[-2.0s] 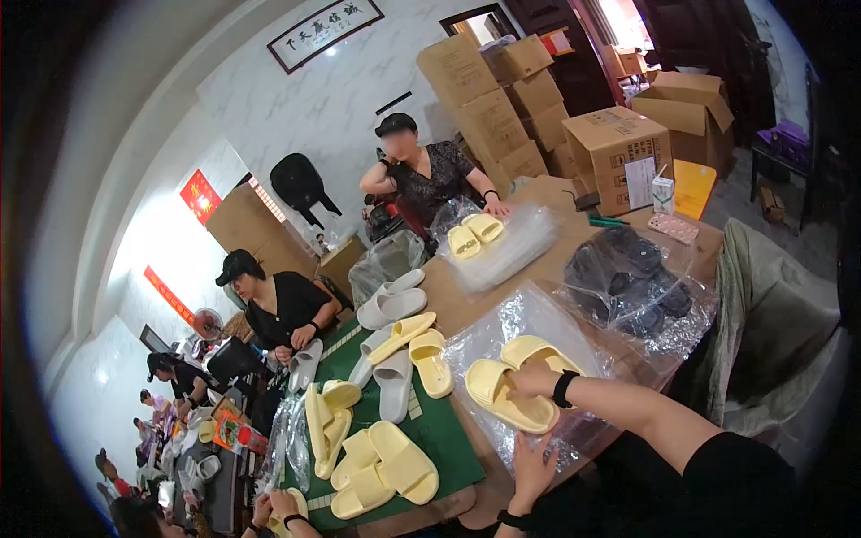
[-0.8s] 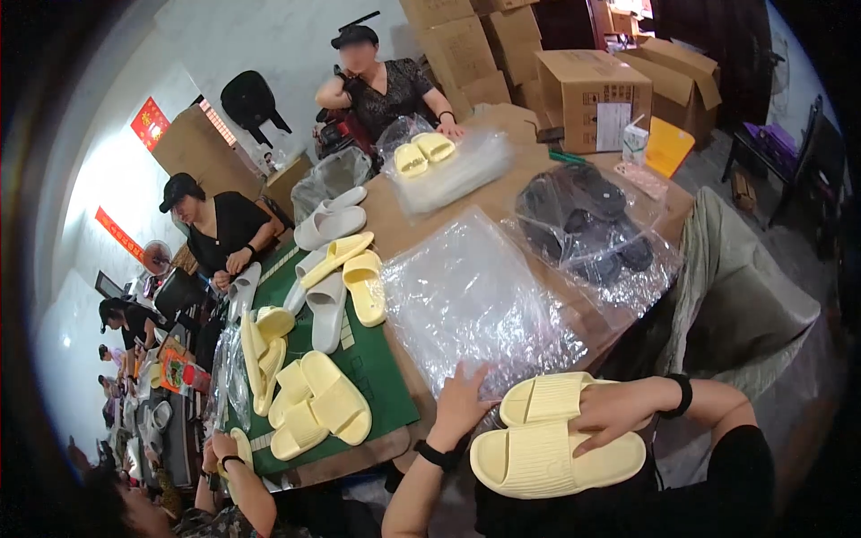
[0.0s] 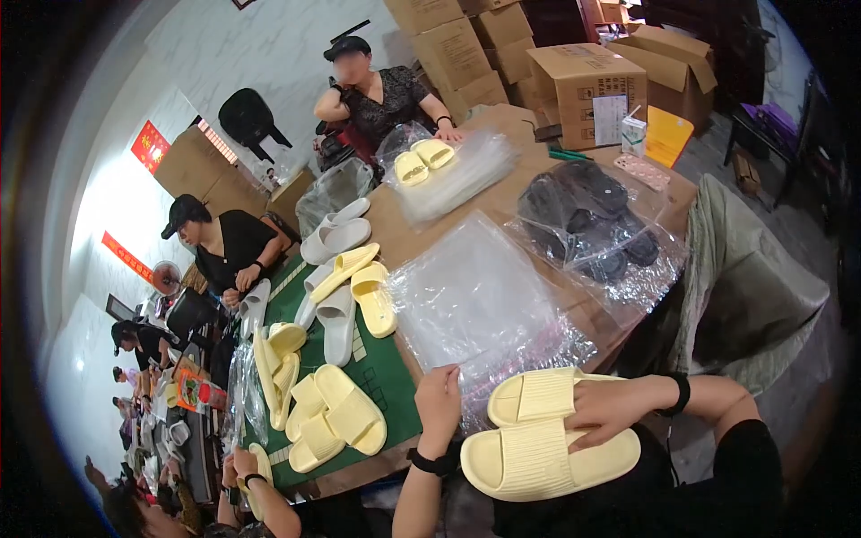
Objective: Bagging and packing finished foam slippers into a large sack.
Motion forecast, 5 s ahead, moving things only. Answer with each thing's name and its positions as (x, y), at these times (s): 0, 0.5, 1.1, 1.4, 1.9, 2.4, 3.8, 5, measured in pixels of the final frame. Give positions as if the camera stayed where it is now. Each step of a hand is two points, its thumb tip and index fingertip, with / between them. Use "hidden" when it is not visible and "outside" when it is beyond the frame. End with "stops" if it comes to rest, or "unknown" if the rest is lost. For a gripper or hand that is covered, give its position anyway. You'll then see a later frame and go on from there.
pair of yellow foam slippers: (552, 436) (537, 442) (553, 368) (531, 350) (488, 304) (501, 311) (542, 169) (534, 168)
clear plastic bag: (474, 307) (473, 306) (469, 299) (478, 305) (489, 307) (491, 307) (546, 175) (536, 160)
yellow foam slipper: hidden hidden hidden hidden hidden hidden (308, 370) (286, 325)
left hand: (457, 372)/(454, 370) (427, 364)/(426, 361) (468, 377)/(467, 370) (508, 384)/(513, 377) (522, 393)/(526, 385) (476, 376)/(476, 370) (509, 400)/(491, 378) (273, 357)/(273, 358)
right hand: (575, 449)/(567, 432) (561, 455)/(550, 439) (559, 392)/(557, 376) (535, 377)/(537, 359) (483, 317)/(479, 301) (527, 390)/(522, 328) (580, 187)/(577, 180) (564, 223)/(568, 167)

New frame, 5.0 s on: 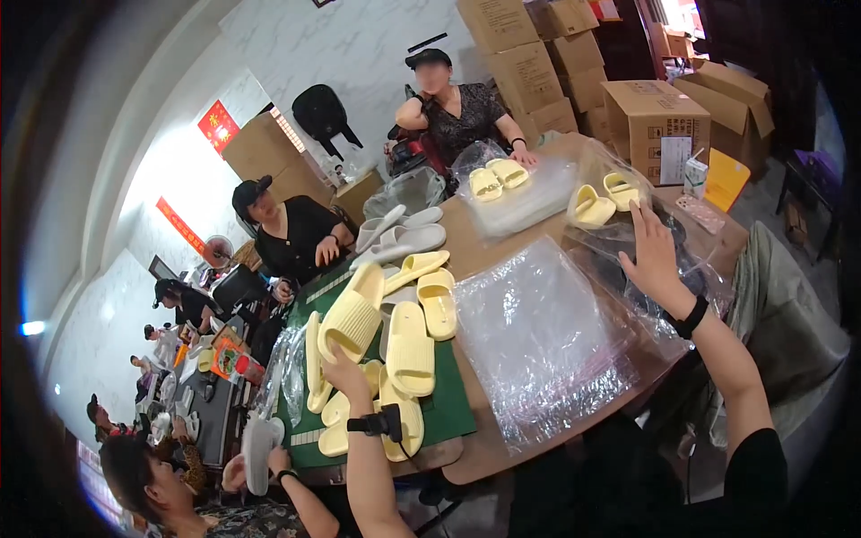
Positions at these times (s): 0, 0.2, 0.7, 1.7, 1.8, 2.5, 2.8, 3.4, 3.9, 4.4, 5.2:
yellow foam slipper: (352, 312) (363, 282) (479, 251) (520, 369) (525, 367) (498, 365) (521, 350) (530, 366) (556, 383) (619, 451) (555, 379)
yellow foam slipper: (410, 348) (404, 348) (516, 434) (541, 289) (543, 288) (551, 298) (571, 310) (570, 317) (555, 323) (585, 405) (590, 329)
clear plastic bag: (541, 339) (541, 339) (541, 339) (541, 339) (541, 339) (541, 339) (541, 339) (541, 339) (508, 301) (514, 329) (514, 346)
left hand: (332, 340)/(330, 342) (335, 335)/(332, 327) (378, 353)/(382, 328) (437, 376)/(440, 358) (443, 377)/(453, 361) (512, 389)/(507, 366) (519, 361)/(524, 349) (537, 393)/(536, 379) (548, 399)/(546, 381) (529, 388)/(528, 385) (565, 396)/(570, 381)
right hand: (627, 255)/(638, 203) (624, 263)/(632, 213) (576, 388)/(557, 363) (595, 318)/(575, 326) (596, 319)/(575, 325) (594, 328)/(586, 318) (590, 334)/(589, 318) (535, 368)/(534, 351) (571, 370)/(557, 356) (630, 437)/(610, 435) (573, 382)/(579, 366)

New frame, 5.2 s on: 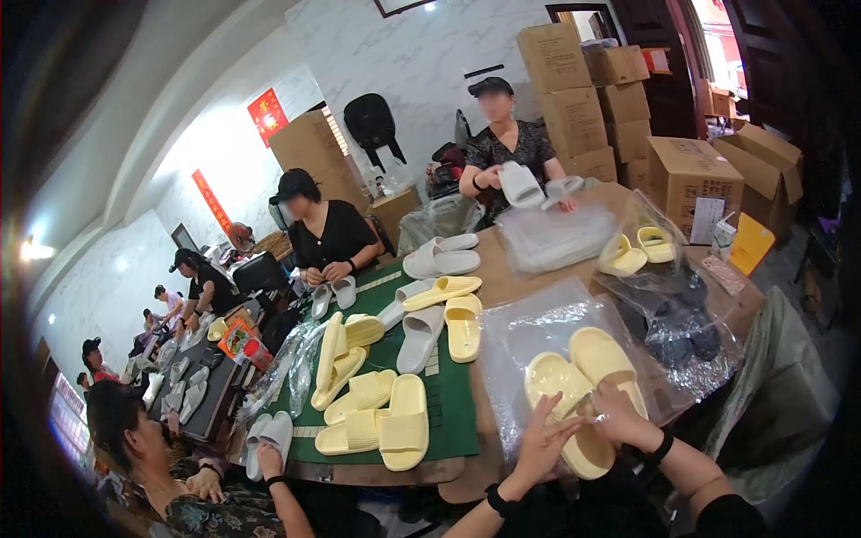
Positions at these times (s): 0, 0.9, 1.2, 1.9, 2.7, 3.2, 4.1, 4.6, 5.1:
yellow foam slipper: (568, 414) (548, 381) (549, 384) (551, 383) (627, 351) (710, 313) (832, 357) (771, 418) hidden
yellow foam slipper: (608, 370) (593, 352) (594, 359) (593, 367) (624, 386) (680, 366) (797, 409) (772, 460) hidden
clear plastic bag: (565, 356) (557, 374) (559, 374) (550, 378) (615, 356) (709, 323) hidden (783, 424) hidden
yellow foam slipper: (405, 421) (405, 421) (405, 421) (405, 421) (410, 413) (409, 329) (549, 338) stops
yellow foam slipper: (348, 434) (348, 434) (348, 434) (348, 434) (348, 434) (416, 381) (520, 385) stops
left hand: (576, 430)/(584, 416) (555, 447)/(545, 430) (562, 450)/(563, 439) (576, 446)/(578, 428) (412, 448)/(385, 443) (392, 403)/(369, 389) (728, 498)/(761, 462) (695, 471)/(692, 472) (706, 474)/(716, 466)
right hand: (584, 418)/(593, 404) (554, 386)/(569, 369) (563, 406)/(571, 387) (586, 445)/(573, 417) (670, 399)/(682, 383) (751, 390)/(769, 363) unknown

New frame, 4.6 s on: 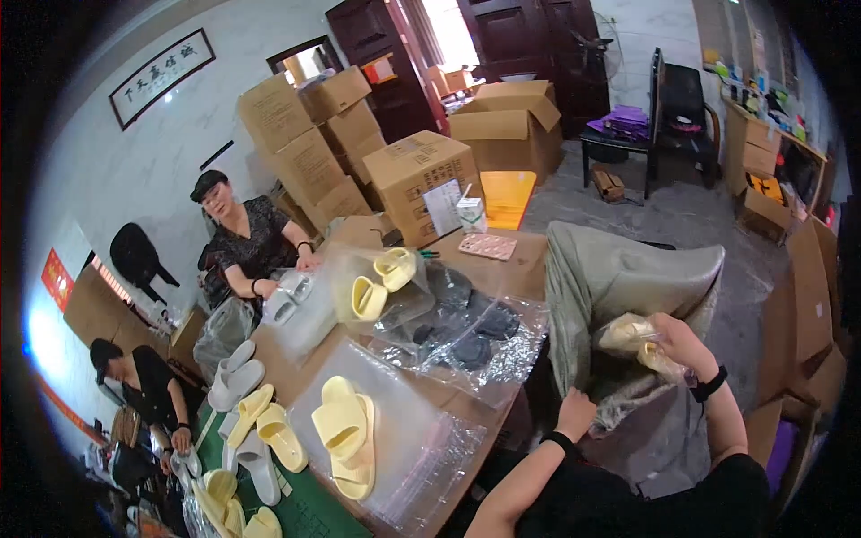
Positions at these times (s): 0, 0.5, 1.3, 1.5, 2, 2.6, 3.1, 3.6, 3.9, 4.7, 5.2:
pair of yellow foam slippers: (382, 282) (382, 282) (373, 287) (341, 259) (594, 254) hidden hidden hidden hidden hidden hidden
clear plastic bag: (383, 285) (383, 285) (371, 288) (341, 260) (596, 252) hidden hidden hidden hidden hidden hidden
bagged black slippers: (457, 323) (457, 323) (457, 323) (457, 323) (457, 323) (457, 323) (433, 326) (441, 317) (436, 316) (656, 316) (619, 350)
large green woven sack: (630, 309) (625, 324) (622, 317) (635, 301) (619, 360) (628, 335) (630, 318) (632, 312) (625, 315) (624, 325) (624, 325)
left hand: (586, 411)/(585, 413) (597, 411)/(601, 399) (588, 416)/(589, 401) (578, 421)/(577, 416) (572, 422)/(576, 419) (577, 423)/(590, 410) (573, 436)/(580, 420) (574, 434)/(581, 421) (573, 431)/(577, 424) (571, 424)/(572, 419) (580, 409)/(584, 400)
right hand: (658, 340)/(651, 323) (465, 348)/(440, 272) (381, 292)/(381, 292) (384, 236)/(385, 244) (671, 194)/(657, 198) (524, 336)/(511, 291) (438, 322)/(431, 311) (484, 375)/(460, 336) (480, 359)/(468, 345) (720, 280)/(716, 269) (649, 346)/(640, 300)

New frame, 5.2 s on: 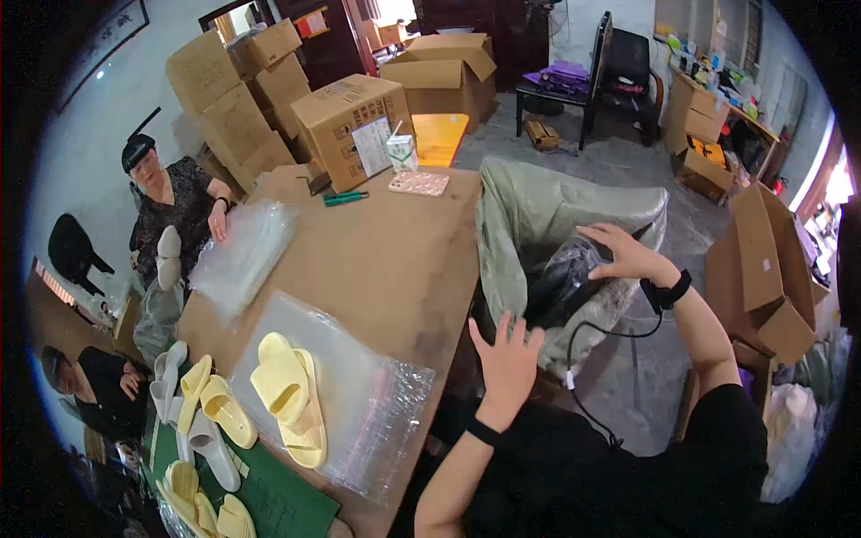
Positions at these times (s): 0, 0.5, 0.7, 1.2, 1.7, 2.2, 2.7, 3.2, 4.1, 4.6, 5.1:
yellow foam slipper: (281, 378) (281, 378) (281, 378) (281, 378) (281, 378) (281, 378) (294, 377) (344, 386) (351, 413) (351, 420) (403, 440)
yellow foam slipper: (304, 432) (304, 432) (304, 432) (304, 432) (304, 432) (304, 432) (304, 432) (304, 432) (304, 417) (306, 418) (341, 410)
bagged black slippers: (565, 280) (570, 315) (570, 315) hidden hidden hidden hidden hidden hidden hidden hidden
left hand: (531, 342)/(534, 332) (533, 341)/(541, 327) (522, 375)/(527, 351) (532, 375)/(534, 341) (406, 434)/(385, 416) (380, 433)/(358, 424) (361, 443)/(327, 438) (369, 447)/(349, 440) (394, 461)/(372, 454) (395, 464)/(372, 457) (392, 463)/(363, 449)
right hand: (596, 277)/(582, 231) (611, 335)/(606, 323) (601, 359)/(605, 349) (552, 404)/(540, 389) (433, 453)/(408, 444) (335, 426)/(310, 392) (285, 382)/(280, 351) (335, 399)/(344, 381) (341, 415)/(348, 416) (329, 419)/(317, 417) (384, 417)/(380, 412)

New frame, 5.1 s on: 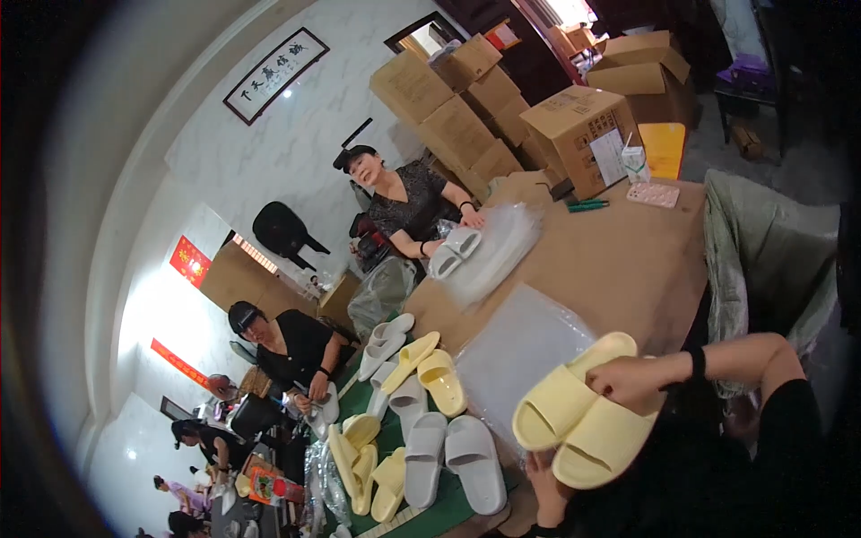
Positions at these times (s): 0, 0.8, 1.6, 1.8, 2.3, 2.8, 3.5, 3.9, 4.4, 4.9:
yellow foam slipper: (608, 433) (656, 454) (651, 450) (642, 433) (629, 419) (601, 407) (599, 406) (574, 406) (575, 412) (572, 414)
yellow foam slipper: (568, 393) (611, 427) (614, 420) (618, 395) (629, 362) (611, 354) (601, 351) (593, 356) (593, 363) (591, 364)
clear plastic bag: (527, 356) (540, 367) (539, 365) (538, 366) (535, 366) (540, 369) (546, 373) (547, 372) (553, 372) (547, 379)
left hand: (582, 456)/(563, 437) (563, 449)/(559, 444) (564, 439)/(559, 437) (558, 434)/(553, 432) (577, 422)/(571, 420) (611, 420)/(606, 410) (578, 430)/(549, 425) (581, 431)/(573, 420) (581, 432)/(583, 427) (581, 436)/(583, 431)
right hand: (601, 408)/(598, 403) (640, 437)/(630, 436) (639, 435)/(631, 431) (636, 415)/(632, 410) (631, 401)/(631, 390) (610, 390)/(609, 374) (598, 382)/(596, 374) (597, 398)/(589, 385) (626, 411)/(605, 398) (631, 421)/(604, 405)

